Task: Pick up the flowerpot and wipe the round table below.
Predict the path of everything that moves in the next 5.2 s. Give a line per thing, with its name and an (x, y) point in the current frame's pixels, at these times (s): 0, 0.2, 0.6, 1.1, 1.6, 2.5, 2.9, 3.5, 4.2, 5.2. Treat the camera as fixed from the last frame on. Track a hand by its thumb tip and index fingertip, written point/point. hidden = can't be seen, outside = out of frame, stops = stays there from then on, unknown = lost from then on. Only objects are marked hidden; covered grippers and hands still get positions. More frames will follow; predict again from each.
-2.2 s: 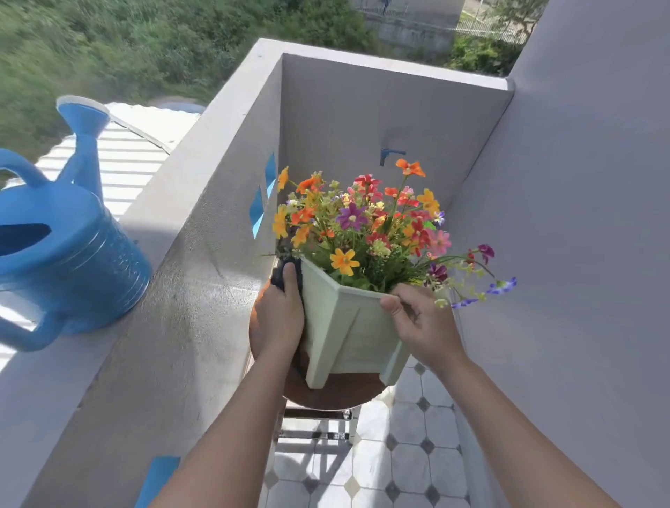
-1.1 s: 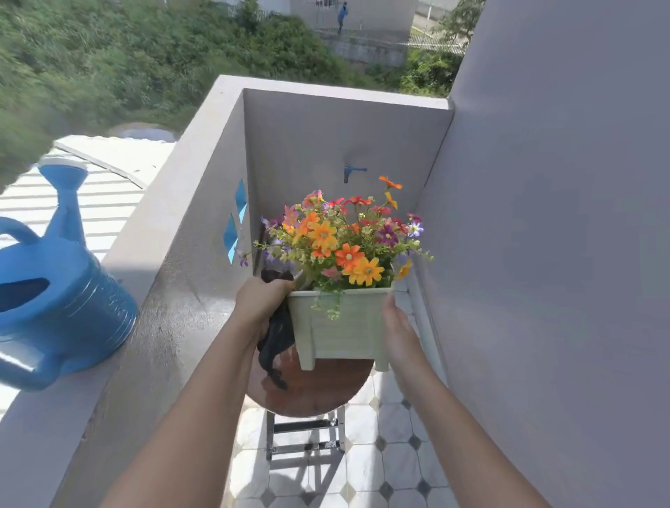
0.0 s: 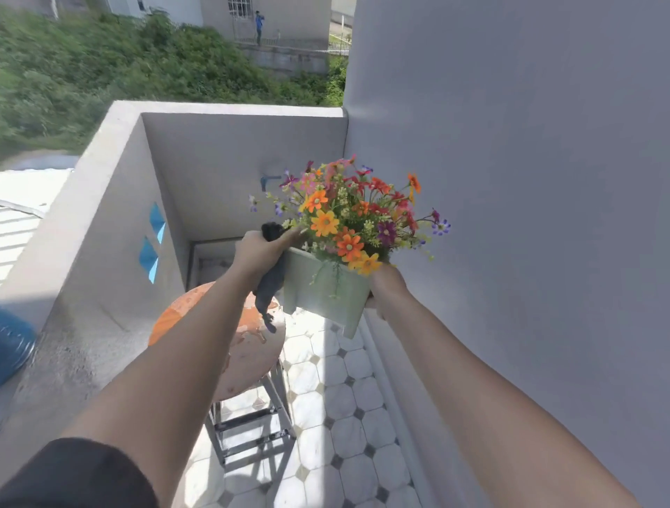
pale green flowerpot with colorful flowers: (338, 251) (347, 254) (331, 257) (319, 269) (329, 268) (331, 270) (332, 270) (331, 276) (315, 283) (325, 283)
dark gray rag: (270, 278) (274, 268) (246, 308) (236, 358) (241, 362) (259, 327) (245, 323) (244, 314) (183, 341) (195, 398)
left hand: (299, 229)/(289, 247) (293, 250)/(283, 246) (248, 313)/(249, 306) (254, 392)/(266, 357) (258, 375)/(266, 367) (286, 329)/(277, 311) (274, 309)/(255, 298) (267, 312)/(264, 290) (206, 324)/(179, 319) (231, 382)/(181, 385)
right hand: (359, 266)/(358, 276) (371, 266)/(369, 275) (352, 279)/(349, 278) (337, 287)/(333, 293) (346, 295)/(343, 298) (349, 299)/(345, 298) (350, 299)/(347, 299) (351, 305)/(347, 306) (334, 310)/(330, 311) unknown

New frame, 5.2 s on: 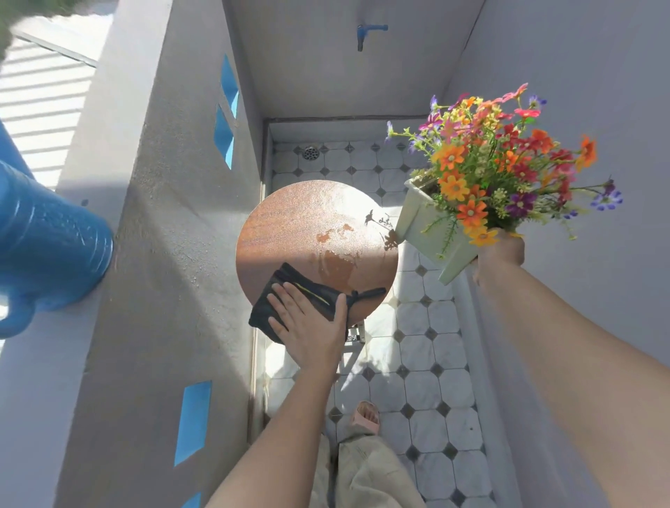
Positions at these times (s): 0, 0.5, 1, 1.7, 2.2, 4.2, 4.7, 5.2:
pale green flowerpot with colorful flowers: (469, 185) (481, 189) (504, 178) (499, 188) (489, 195) hidden hidden (499, 188)
dark gray rag: (298, 304) (320, 308) (332, 308) (335, 285) (340, 280) hidden hidden (291, 272)
left hand: (338, 294)/(282, 285) (343, 365)/(330, 316) (368, 345)/(357, 307) (328, 268)/(300, 243) (337, 280)/(323, 265) unknown

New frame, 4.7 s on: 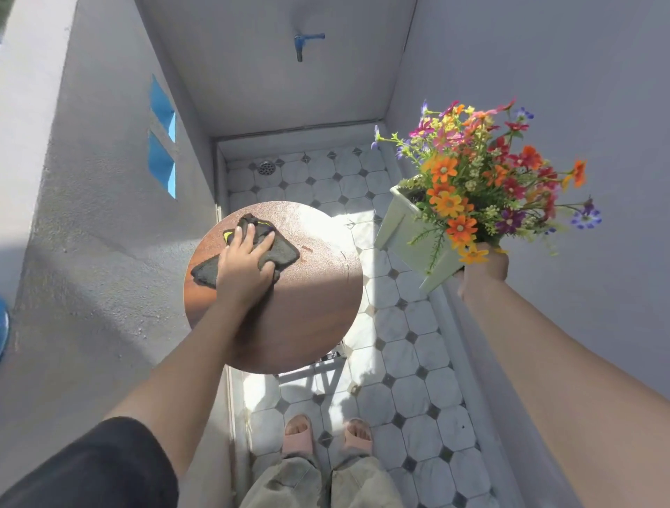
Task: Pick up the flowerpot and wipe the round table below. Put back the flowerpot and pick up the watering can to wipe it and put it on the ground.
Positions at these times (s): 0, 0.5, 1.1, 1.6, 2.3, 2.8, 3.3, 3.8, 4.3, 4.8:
pale green flowerpot with colorful flowers: hidden (449, 199) (451, 198) (450, 188) (316, 185) (266, 226) (268, 242) (279, 242) stops
dark gray rag: hidden (247, 309) (346, 267) (323, 366) (208, 283) (191, 326) (197, 343) (156, 427) outside outside

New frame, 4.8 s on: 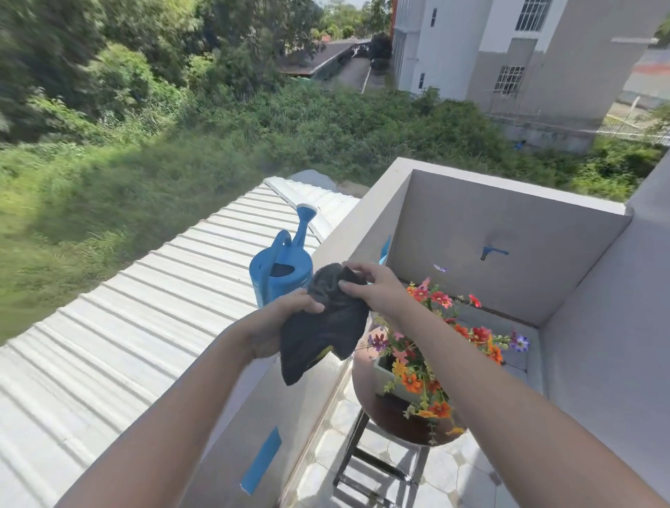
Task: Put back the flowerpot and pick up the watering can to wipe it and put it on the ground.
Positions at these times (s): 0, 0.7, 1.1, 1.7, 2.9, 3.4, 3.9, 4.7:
dark gray rag: (322, 319) (266, 274) (268, 260) (270, 262) (329, 176) (637, 269) (641, 475) outside
blue watering can: (282, 272) (282, 272) (282, 272) (282, 272) (338, 211) (658, 320) (633, 492) outside
left hand: (327, 314)/(335, 300) (249, 227)/(248, 247) (244, 230)/(245, 240) (277, 240)/(267, 259) (339, 159)/(319, 171) outside/(633, 268) (649, 477)/(631, 479) outside
right hand: (337, 279)/(337, 265) (298, 246)/(309, 244) (295, 231)/(301, 224) (291, 245)/(290, 243) (358, 176)/(371, 158) outside outside outside

